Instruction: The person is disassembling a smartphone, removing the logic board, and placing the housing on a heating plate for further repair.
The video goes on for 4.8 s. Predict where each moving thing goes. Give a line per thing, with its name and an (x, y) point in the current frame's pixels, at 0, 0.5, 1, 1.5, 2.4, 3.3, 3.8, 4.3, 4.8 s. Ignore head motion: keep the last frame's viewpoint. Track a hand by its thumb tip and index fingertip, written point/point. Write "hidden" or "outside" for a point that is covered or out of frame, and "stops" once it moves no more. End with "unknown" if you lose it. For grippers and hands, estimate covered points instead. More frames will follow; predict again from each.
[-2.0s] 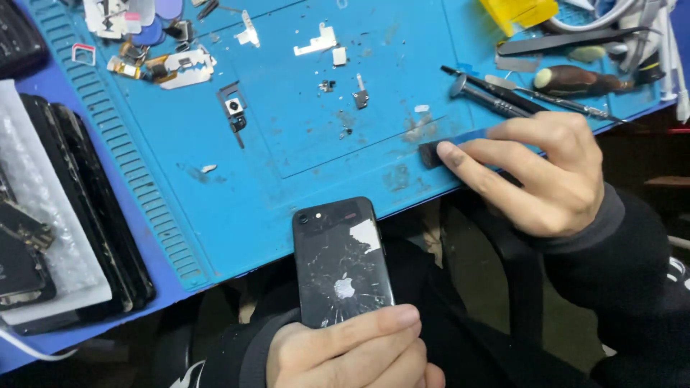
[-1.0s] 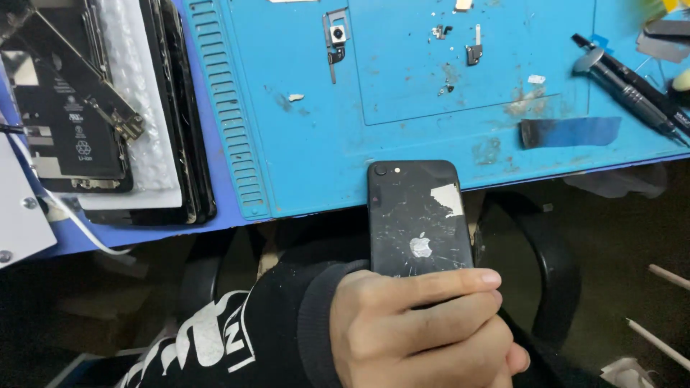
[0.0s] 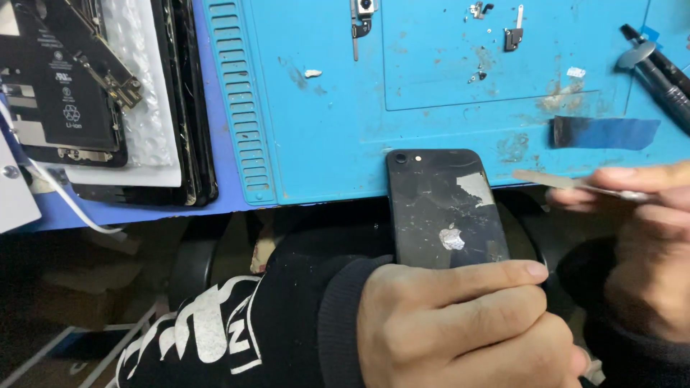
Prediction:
black phone housing with cracked back glass: (451, 237) (450, 240) (451, 241) (452, 243) (443, 248) (425, 237) stops
silver flat-bladed pry tool: (625, 194) (587, 230) (587, 246) (578, 265) (567, 285) (578, 277) (574, 281) (571, 287) (556, 299)
left hand: (561, 338)/(536, 358) (552, 338)/(543, 343) (546, 337)/(540, 343) (537, 335)/(539, 340) (503, 338)/(520, 352) (484, 339)/(476, 357) (476, 345)/(491, 367) (466, 348)/(479, 364) (467, 344)/(475, 361)
right hand: (638, 192)/(610, 183) (564, 199)/(558, 202) (550, 219)/(525, 196) (537, 243)/(527, 212) (523, 245)/(532, 227) (523, 256)/(528, 221) (527, 257)/(519, 223) (527, 259)/(513, 227) (505, 239)/(508, 229)

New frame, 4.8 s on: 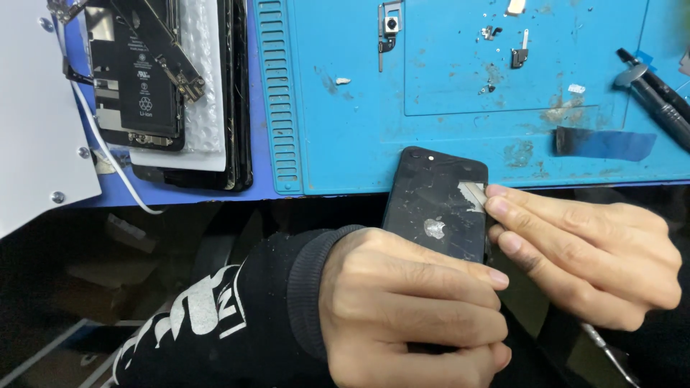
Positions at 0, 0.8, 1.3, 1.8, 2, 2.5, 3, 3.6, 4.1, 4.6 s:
black phone housing with cracked back glass: (434, 228) (435, 230) (435, 230) (463, 189) (412, 146) (407, 132) (406, 140) (438, 233) (434, 239) (434, 237)
silver flat-bladed pry tool: (561, 293) (576, 288) (594, 293) (662, 161) (627, 64) (594, 46) (592, 56) (612, 164) (600, 179) (600, 171)
left hand: (469, 325)/(476, 341) (466, 323)/(477, 342) (478, 346)/(469, 352) (365, 173)/(336, 171) (305, 57)/(324, 75) (292, 40)/(317, 42) (297, 47)/(300, 39) (493, 311)/(486, 335) (501, 324)/(476, 334) (503, 332)/(476, 328)
right hand: (512, 234)/(515, 224) (520, 239)/(539, 227) (533, 248)/(543, 228) (596, 156)/(592, 141) (592, 75)/(588, 66) (571, 58)/(565, 46) (560, 71)/(558, 61) (551, 159)/(587, 146) (547, 170)/(581, 167) (545, 162)/(576, 160)

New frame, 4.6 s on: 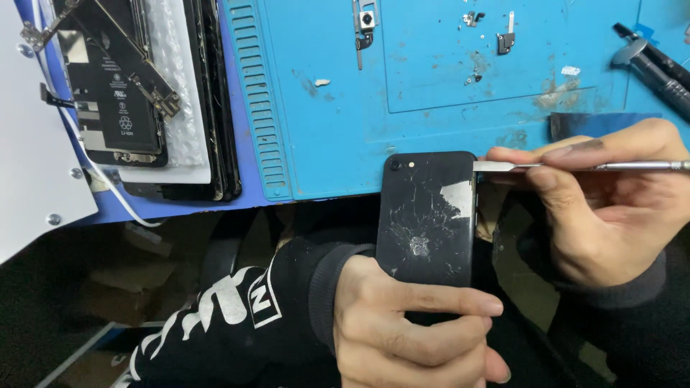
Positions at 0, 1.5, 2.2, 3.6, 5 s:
black phone housing with cracked back glass: (423, 242) (396, 139) (356, 206) (428, 227) (419, 222)
silver flat-bladed pry tool: (604, 166) (596, 50) (595, 52) (587, 147) (583, 130)
left hand: (493, 343)/(467, 337) (243, 32)/(298, 38) (232, 215)/(164, 133) (444, 338)/(458, 326) (457, 365)/(452, 344)
right hand: (544, 158)/(578, 154) (561, 70)/(552, 74) (549, 75)/(553, 62) (531, 147)/(562, 137) (531, 133)/(544, 126)

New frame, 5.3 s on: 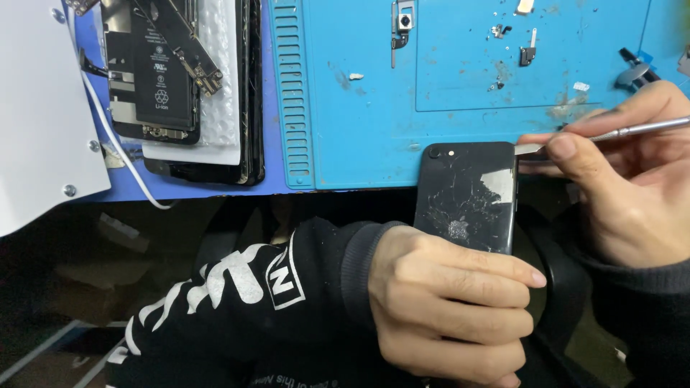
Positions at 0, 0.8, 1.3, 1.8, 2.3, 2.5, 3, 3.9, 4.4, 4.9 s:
black phone housing with cracked back glass: (461, 221) (460, 212) (473, 227) (456, 235) (452, 244) (453, 242) (437, 238) (405, 305) (441, 301) (520, 348)
silver flat-bladed pry tool: (615, 134) (618, 153) (669, 111) outside (678, 224) (663, 232) hidden hidden hidden hidden
small black glass shard: hidden (492, 147) (554, 176) (597, 196) (629, 210) (607, 217) hidden hidden hidden hidden
left hand: (510, 363)/(504, 341) (530, 363)/(526, 340) (509, 346)/(510, 334) (480, 359)/(486, 327) (484, 342)/(470, 319) (481, 338)/(470, 310) (466, 355)/(471, 316) outside outside outside
right hand: (563, 131)/(596, 124) (545, 138)/(575, 146) outside/(660, 120) (682, 179)/(675, 143) outside/(667, 218) outside/(646, 229) (498, 212)/(496, 203) (407, 175)/(405, 145) (453, 210)/(455, 189) outside

